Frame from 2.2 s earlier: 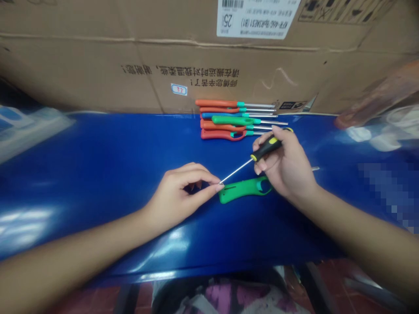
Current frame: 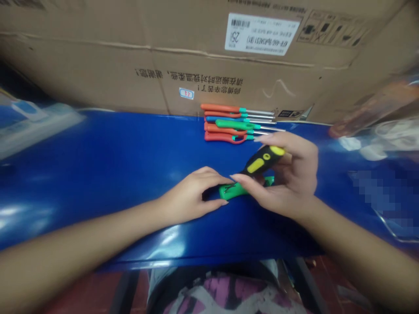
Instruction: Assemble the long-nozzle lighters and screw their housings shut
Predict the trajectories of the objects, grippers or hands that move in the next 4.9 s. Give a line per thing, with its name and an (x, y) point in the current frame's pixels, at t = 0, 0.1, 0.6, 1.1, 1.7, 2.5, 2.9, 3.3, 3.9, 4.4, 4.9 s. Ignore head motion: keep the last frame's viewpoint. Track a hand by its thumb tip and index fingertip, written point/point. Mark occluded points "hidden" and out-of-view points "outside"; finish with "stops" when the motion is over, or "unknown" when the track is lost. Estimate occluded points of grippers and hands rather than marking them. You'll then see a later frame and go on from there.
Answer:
black and yellow screwdriver: (258, 165) (258, 165) (235, 160) (242, 158) (251, 169) (251, 163) (250, 172) (258, 171) (254, 165) (253, 176) (265, 164)
left hand: (228, 202)/(236, 186) (228, 202)/(235, 186) (228, 204)/(238, 188) (230, 211)/(238, 190) (230, 212)/(237, 190) (229, 205)/(238, 189) stops
right hand: (238, 180)/(261, 138) (236, 177)/(253, 138) (239, 157)/(222, 134) (243, 153)/(237, 129) (259, 160)/(235, 141) (260, 162)/(239, 135) (257, 168)/(238, 149) (247, 180)/(240, 154) (264, 165)/(237, 142) (253, 179)/(230, 158) (247, 167)/(247, 147)

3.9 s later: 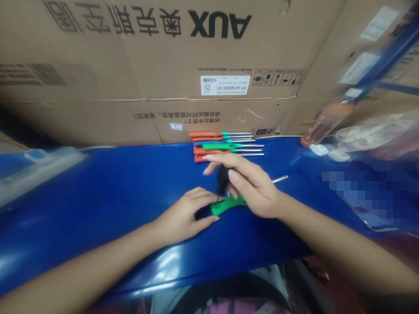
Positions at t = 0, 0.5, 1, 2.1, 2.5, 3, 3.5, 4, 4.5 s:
black and yellow screwdriver: (222, 181) (221, 189) (232, 180) (225, 183) (230, 181) (223, 183) (222, 187) (226, 184) (221, 186)
right hand: (229, 180)/(208, 167) (223, 191)/(204, 179) (220, 183)/(217, 169) (218, 190)/(210, 175) (217, 187)/(214, 172) (222, 180)/(210, 164) (223, 185)/(205, 172) (217, 190)/(210, 175) (225, 186)/(206, 173)

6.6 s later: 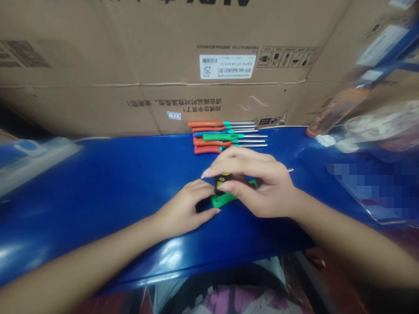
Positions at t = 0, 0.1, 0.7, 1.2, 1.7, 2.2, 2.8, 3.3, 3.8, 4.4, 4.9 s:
black and yellow screwdriver: (223, 183) (226, 181) (221, 177) (220, 177) (210, 184) (215, 184) (219, 181) (218, 182) (219, 183) (275, 133) hidden
green long-nozzle lighter: (234, 194) (235, 193) (234, 194) (235, 196) (237, 193) (237, 193) (238, 193) (237, 194) (238, 193) (229, 186) (218, 163)
left hand: (220, 209)/(222, 200) (220, 209)/(224, 199) (220, 209)/(224, 199) (222, 210)/(227, 199) (222, 210)/(227, 199) (223, 210)/(229, 200) (222, 209)/(226, 200) (222, 209)/(226, 200) (222, 208)/(224, 202) (208, 196)/(215, 182) (204, 173)/(207, 164)
right hand: (219, 188)/(205, 177) (216, 187)/(208, 172) (224, 177)/(201, 167) (221, 180)/(203, 167) (217, 189)/(200, 170) (222, 191)/(201, 171) (211, 196)/(203, 175) (209, 195)/(203, 174) (211, 195)/(201, 173) (273, 136)/(270, 137) (278, 149)/(281, 144)

